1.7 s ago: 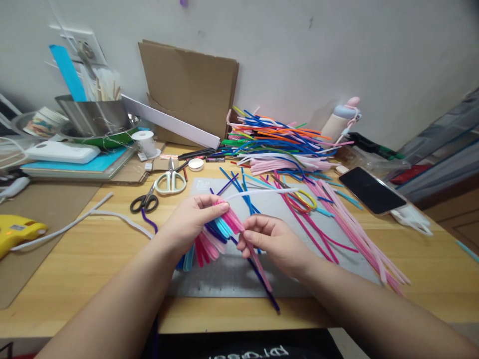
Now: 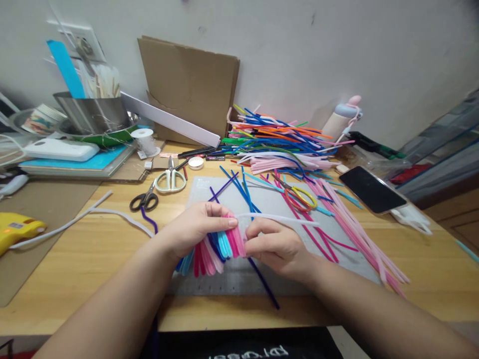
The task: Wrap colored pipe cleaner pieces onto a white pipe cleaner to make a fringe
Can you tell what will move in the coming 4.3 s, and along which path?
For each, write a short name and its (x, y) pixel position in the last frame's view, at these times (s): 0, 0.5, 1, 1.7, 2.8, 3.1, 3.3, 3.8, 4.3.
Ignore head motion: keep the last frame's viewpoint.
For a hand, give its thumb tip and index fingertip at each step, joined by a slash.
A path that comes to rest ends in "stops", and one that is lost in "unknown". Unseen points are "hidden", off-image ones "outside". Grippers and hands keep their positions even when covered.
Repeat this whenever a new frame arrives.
pink pipe cleaner: (242, 242) (243, 239) (240, 234) (234, 213) (241, 220) (243, 219) (242, 220) (242, 222) (239, 218)
left hand: (238, 222)/(232, 225) (236, 216)/(231, 220) (237, 218)/(232, 221) (235, 213)/(231, 216) (243, 229)/(238, 231) (244, 227)/(241, 228) (243, 226)/(240, 231) (245, 230)/(241, 234) (237, 218)/(231, 220)
right hand: (250, 251)/(239, 257) (243, 238)/(244, 256) (238, 237)/(239, 250) (239, 232)/(238, 240) (244, 228)/(245, 232) (245, 223)/(244, 228) (245, 224)/(246, 227) (246, 230)/(246, 228) (244, 226)/(241, 242)

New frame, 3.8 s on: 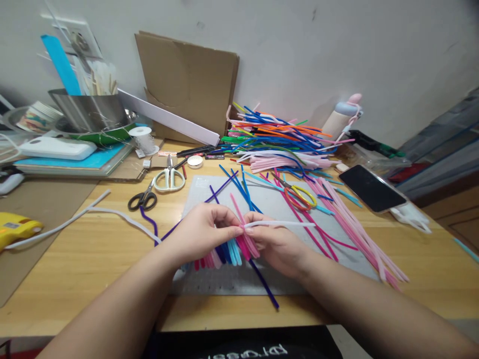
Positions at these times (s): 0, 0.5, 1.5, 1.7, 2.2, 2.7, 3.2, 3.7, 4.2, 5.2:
multicolored pipe cleaner fringe on a white stem: (220, 251) (214, 244) (213, 242) (212, 240) (212, 243) (218, 251) (216, 254) (215, 259) (214, 265) (215, 264)
pink pipe cleaner: (242, 221) (238, 218) (235, 213) (235, 211) (235, 214) (241, 220) (239, 222) (249, 240) (247, 263) (243, 247)
left hand: (245, 230)/(240, 234) (237, 217)/(230, 220) (237, 215)/(230, 217) (237, 216)/(232, 213) (238, 220)/(236, 218) (243, 230)/(239, 236) (243, 234)/(240, 239) (242, 238)/(239, 243) (239, 247)/(240, 251) (240, 246)/(239, 252)
right hand: (246, 230)/(246, 228) (243, 225)/(241, 241) (239, 235)/(234, 245) (240, 235)/(235, 243) (236, 238)/(230, 246) (253, 235)/(246, 227) (242, 233)/(241, 228) (246, 230)/(245, 234) (243, 249)/(251, 251) (250, 250)/(251, 251)

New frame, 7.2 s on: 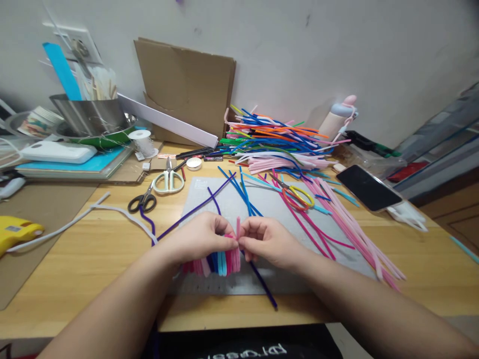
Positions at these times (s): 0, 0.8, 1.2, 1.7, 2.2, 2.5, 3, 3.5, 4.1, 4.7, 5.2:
multicolored pipe cleaner fringe on a white stem: (212, 261) (215, 242) (213, 250) (215, 241) (209, 242) (214, 245) (218, 241) (220, 242) (217, 233) (223, 244) (230, 242)
pink pipe cleaner: (238, 235) (234, 222) (236, 231) (233, 217) (230, 208) (232, 210) (231, 208) (248, 222) (239, 211) (243, 225) hidden
scissors with yellow and orange handles: (293, 192) (296, 183) (288, 192) (339, 183) (251, 278) (247, 267) (244, 262) (241, 258) (297, 196) stops
left hand: (234, 244)/(232, 249) (234, 224)/(237, 229) (238, 231)/(236, 234) (235, 217)/(231, 217) (234, 211)/(235, 209) (234, 216)/(235, 211) (235, 217)/(238, 211) (236, 217)/(236, 215) (234, 207)/(233, 206) (242, 220)/(238, 219) (239, 224)/(243, 223)
right hand: (238, 243)/(239, 243) (294, 190)/(303, 194) (280, 192)/(281, 199) (324, 170)/(311, 191) (255, 251)/(240, 301) (255, 237)/(234, 283) (256, 232)/(237, 284) (246, 235)/(236, 282) (291, 193)/(302, 199) (239, 218)/(238, 223) (244, 222)/(243, 230)

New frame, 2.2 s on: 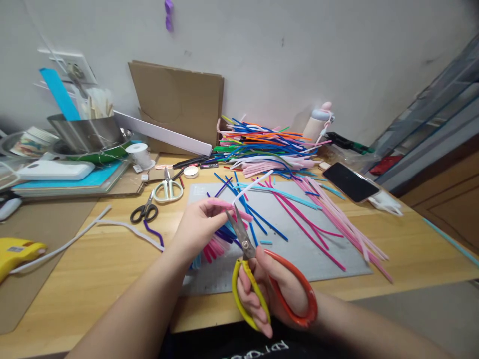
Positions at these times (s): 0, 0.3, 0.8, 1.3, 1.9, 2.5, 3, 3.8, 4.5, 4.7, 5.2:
multicolored pipe cleaner fringe on a white stem: (215, 240) (219, 243) (222, 240) (224, 241) (221, 232) (228, 241) (233, 240) (226, 241) (230, 237) (229, 238) (230, 242)
pink pipe cleaner: (231, 208) (232, 211) (231, 209) (248, 220) (239, 211) (244, 223) hidden hidden hidden hidden hidden
scissors with yellow and orange handles: (254, 264) (251, 255) (248, 251) (245, 249) (289, 194) stops
left hand: (235, 211)/(235, 210) (234, 215)/(235, 211) (236, 216)/(237, 211) (236, 217)/(236, 215) (235, 208)/(233, 207) (242, 219)/(238, 218) (240, 222)/(243, 222) (242, 216)/(237, 219) (238, 225)/(238, 227) (237, 225)/(238, 227) (241, 222)/(238, 226)
right hand: (256, 244)/(247, 290) (255, 233)/(241, 274) (255, 228)/(243, 274) (247, 231)/(242, 274) (284, 192)/(294, 197) (239, 217)/(239, 222) (244, 221)/(244, 229) (242, 222)/(239, 226) stops

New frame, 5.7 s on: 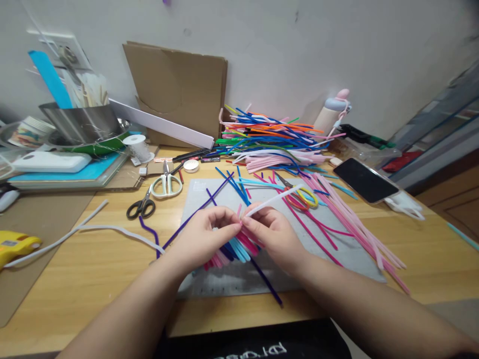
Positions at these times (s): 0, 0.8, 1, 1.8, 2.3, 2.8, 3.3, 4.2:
multicolored pipe cleaner fringe on a white stem: (226, 250) (228, 255) (229, 255) (215, 275) (215, 275) (214, 266) (219, 251) (214, 259)
pink pipe cleaner: (248, 239) (246, 248) (247, 249) (241, 274) (242, 274) (241, 261) (244, 246) (238, 254)
left hand: (243, 225)/(241, 227) (238, 240)/(240, 242) (240, 238)/(243, 240) (236, 251)/(237, 256) (240, 250)/(236, 256) (238, 241)/(234, 247) (228, 237)/(227, 238) (237, 240)/(234, 244)
right hand: (244, 218)/(245, 220) (254, 237)/(250, 239) (248, 236)/(250, 244) (240, 253)/(247, 262) (242, 253)/(249, 259) (242, 235)/(245, 249) (243, 232)/(246, 238) (336, 190)/(338, 191)

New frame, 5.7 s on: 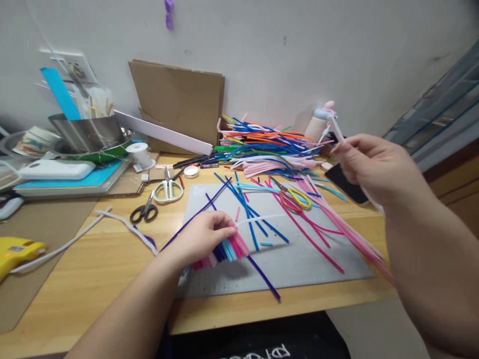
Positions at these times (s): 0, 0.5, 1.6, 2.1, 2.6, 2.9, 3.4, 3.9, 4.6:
multicolored pipe cleaner fringe on a white stem: (219, 251) (219, 239) (222, 245) stops
pink pipe cleaner: (242, 244) (239, 228) hidden hidden hidden hidden hidden hidden hidden
pale pink pipe cleaner: hidden (268, 241) (291, 248) (293, 248) (293, 248) (293, 247) (291, 249) (293, 250) (243, 228)
left hand: (236, 229)/(235, 234) (234, 217)/(231, 219) (240, 223)/(237, 225) (242, 225)/(238, 226) (241, 225)/(237, 225) (242, 224)/(238, 226) (242, 224)/(238, 227) (242, 229)/(241, 225) (241, 226)/(239, 229)

